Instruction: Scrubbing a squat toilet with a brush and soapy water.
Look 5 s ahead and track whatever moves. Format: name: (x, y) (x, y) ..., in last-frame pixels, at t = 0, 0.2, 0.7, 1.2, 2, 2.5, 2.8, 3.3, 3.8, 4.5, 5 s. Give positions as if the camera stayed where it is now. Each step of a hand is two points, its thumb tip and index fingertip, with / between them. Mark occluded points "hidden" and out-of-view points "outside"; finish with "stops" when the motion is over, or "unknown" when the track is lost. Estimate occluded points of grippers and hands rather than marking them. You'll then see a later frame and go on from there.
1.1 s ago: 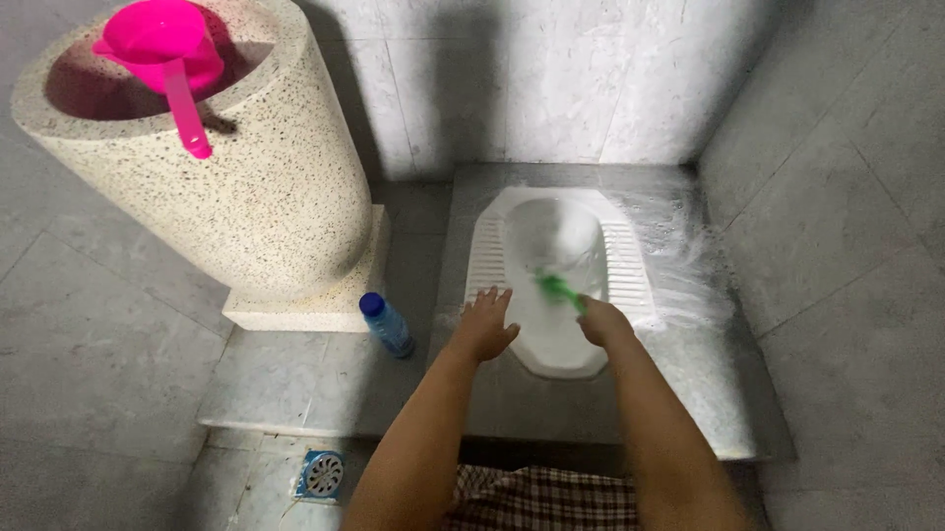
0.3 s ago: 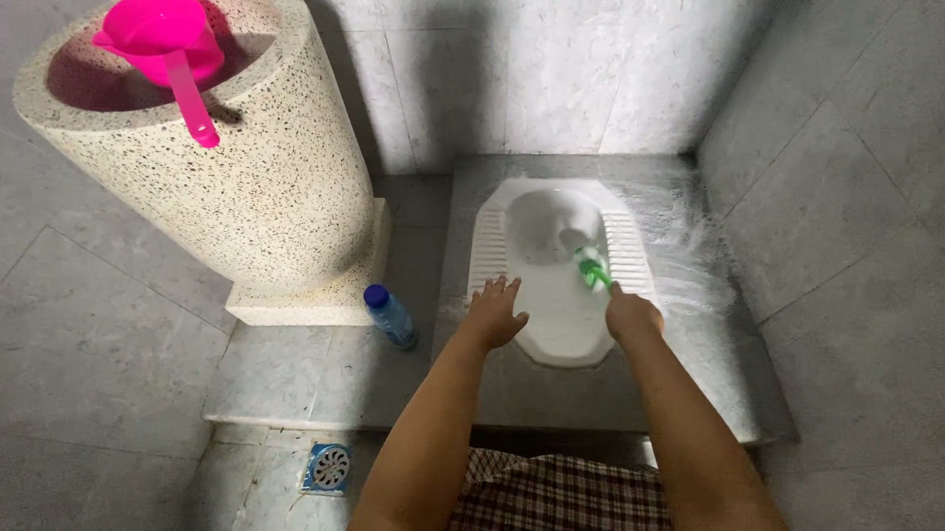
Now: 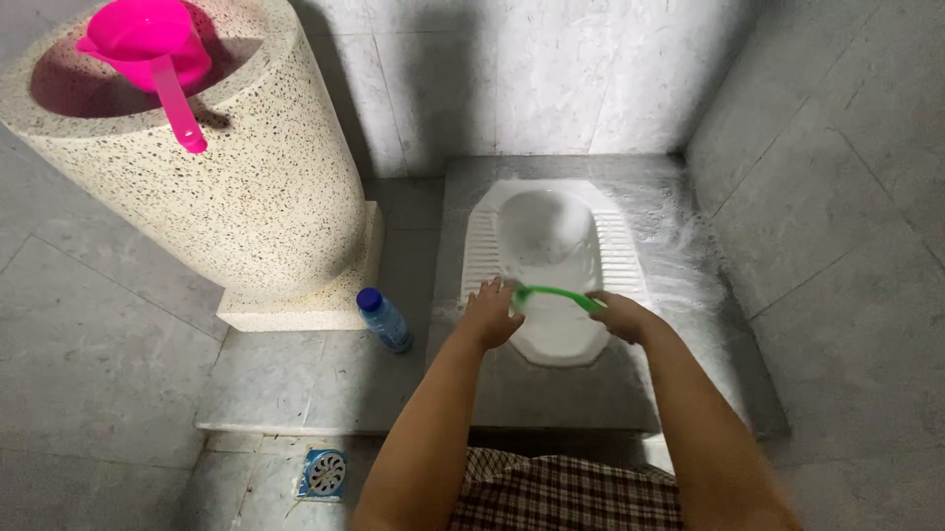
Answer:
green toilet brush: (561, 294) (604, 284) (587, 304) (596, 293) (539, 275) (480, 281) (508, 265) (512, 300) (556, 313) (531, 293) (502, 195)
left hand: (521, 316)/(512, 279) (521, 315)/(512, 278) (518, 316)/(509, 279) (520, 316)/(511, 279) (503, 318)/(488, 283) (468, 316)/(455, 282) (469, 315)/(457, 281) (477, 317)/(464, 282) (492, 320)/(475, 282) (479, 298)/(463, 265) (489, 266)/(478, 233)
right hand: (593, 309)/(590, 296) (631, 313)/(621, 292) (614, 311)/(606, 300) (628, 320)/(613, 299) (555, 309)/(562, 288) (508, 306)/(509, 279) (531, 294)/(529, 268) (558, 319)/(547, 292) (610, 342)/(592, 318) (579, 319)/(559, 295) (529, 226)/(526, 203)

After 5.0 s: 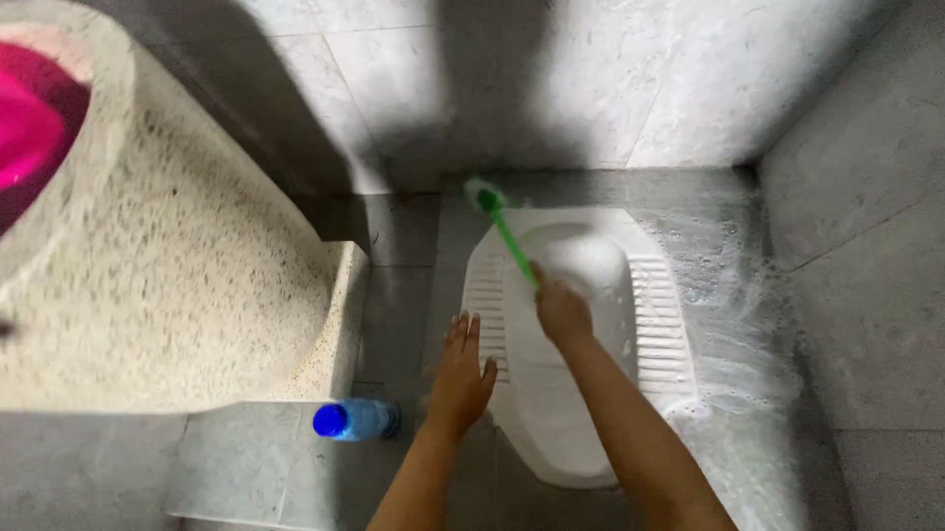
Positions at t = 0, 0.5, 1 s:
green toilet brush: (512, 246) (566, 262) (569, 249)
left hand: (493, 363)/(479, 319) (481, 366)/(465, 316) (540, 352)/(556, 354)
right hand: (547, 289)/(543, 257) (596, 316)/(601, 286) (562, 327)/(576, 333)

